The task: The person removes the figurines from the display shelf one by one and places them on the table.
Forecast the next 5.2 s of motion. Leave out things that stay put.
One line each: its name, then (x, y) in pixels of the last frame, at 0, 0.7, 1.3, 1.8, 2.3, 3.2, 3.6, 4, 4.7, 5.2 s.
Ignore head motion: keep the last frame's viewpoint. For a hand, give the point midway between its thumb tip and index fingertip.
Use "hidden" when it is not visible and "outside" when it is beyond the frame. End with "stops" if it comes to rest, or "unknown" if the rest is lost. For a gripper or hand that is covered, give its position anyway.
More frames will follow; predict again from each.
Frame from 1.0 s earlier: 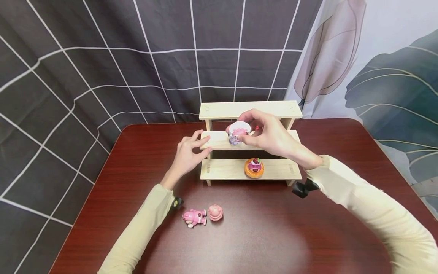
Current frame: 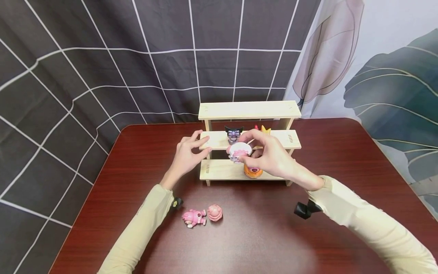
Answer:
pink and white figurine: (240, 152) (240, 166) (240, 176) (240, 184) (239, 191) (239, 202) (237, 206) (236, 209) stops
right hand: (243, 153) (243, 166) (244, 177) (243, 185) (244, 192) (242, 203) (240, 208) (239, 211) stops

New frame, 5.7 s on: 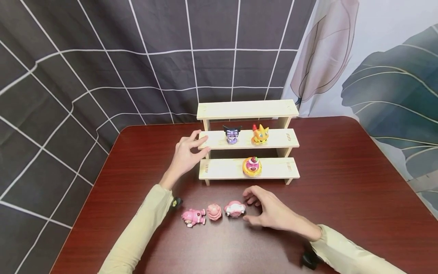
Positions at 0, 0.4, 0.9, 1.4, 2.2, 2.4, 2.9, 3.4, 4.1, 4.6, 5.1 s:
orange figurine with red tail: (261, 135) (261, 135) (261, 135) (261, 135) (261, 135) (261, 135) (260, 135) (261, 135) (261, 135) (263, 138) (268, 142)
right hand: (247, 208) (255, 206) (268, 185) (277, 153) (271, 138) (270, 135) (265, 134) (264, 135) (264, 136) (267, 139) (272, 145)

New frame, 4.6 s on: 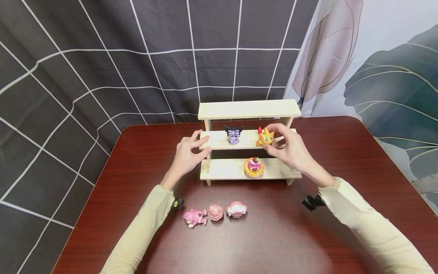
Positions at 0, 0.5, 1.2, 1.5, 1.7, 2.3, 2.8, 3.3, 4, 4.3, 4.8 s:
orange figurine with red tail: (265, 138) (270, 142) (275, 151) (277, 156) (279, 158) (280, 171) (278, 181) (274, 192) (268, 203) (265, 205) (262, 206)
right hand: (269, 139) (274, 145) (278, 154) (281, 158) (282, 161) (284, 174) (280, 185) (277, 196) (271, 208) (268, 210) (265, 210)

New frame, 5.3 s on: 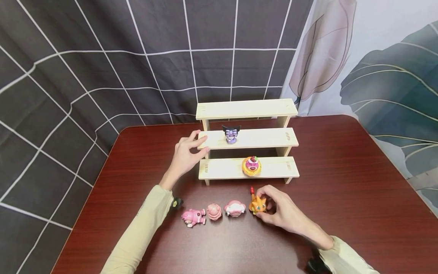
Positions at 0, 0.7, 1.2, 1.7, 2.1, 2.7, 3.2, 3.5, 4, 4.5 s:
right hand: (260, 208) (259, 209) (258, 210) (258, 209) (262, 208) (267, 196) (269, 174) (269, 164) (263, 152) (258, 143)

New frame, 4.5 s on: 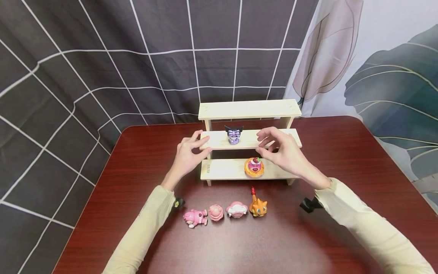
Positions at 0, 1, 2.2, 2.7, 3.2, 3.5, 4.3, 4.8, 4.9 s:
purple and black figurine: (234, 135) (234, 135) (234, 135) (234, 135) (234, 135) (236, 134) (242, 135) (248, 136) (250, 136)
right hand: (261, 144) (246, 133) (237, 133) (235, 133) (235, 134) (237, 133) (244, 133) (250, 134) (251, 134)

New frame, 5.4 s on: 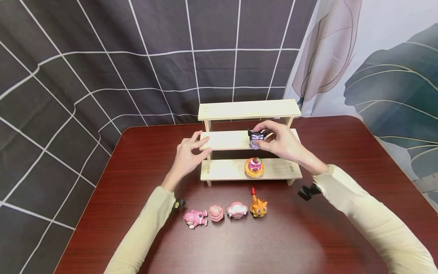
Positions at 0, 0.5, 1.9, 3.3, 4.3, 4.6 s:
purple and black figurine: (257, 139) (263, 143) (278, 158) (283, 181) (281, 193) (279, 196)
right hand: (258, 138) (264, 141) (279, 158) (284, 181) (283, 194) (282, 196)

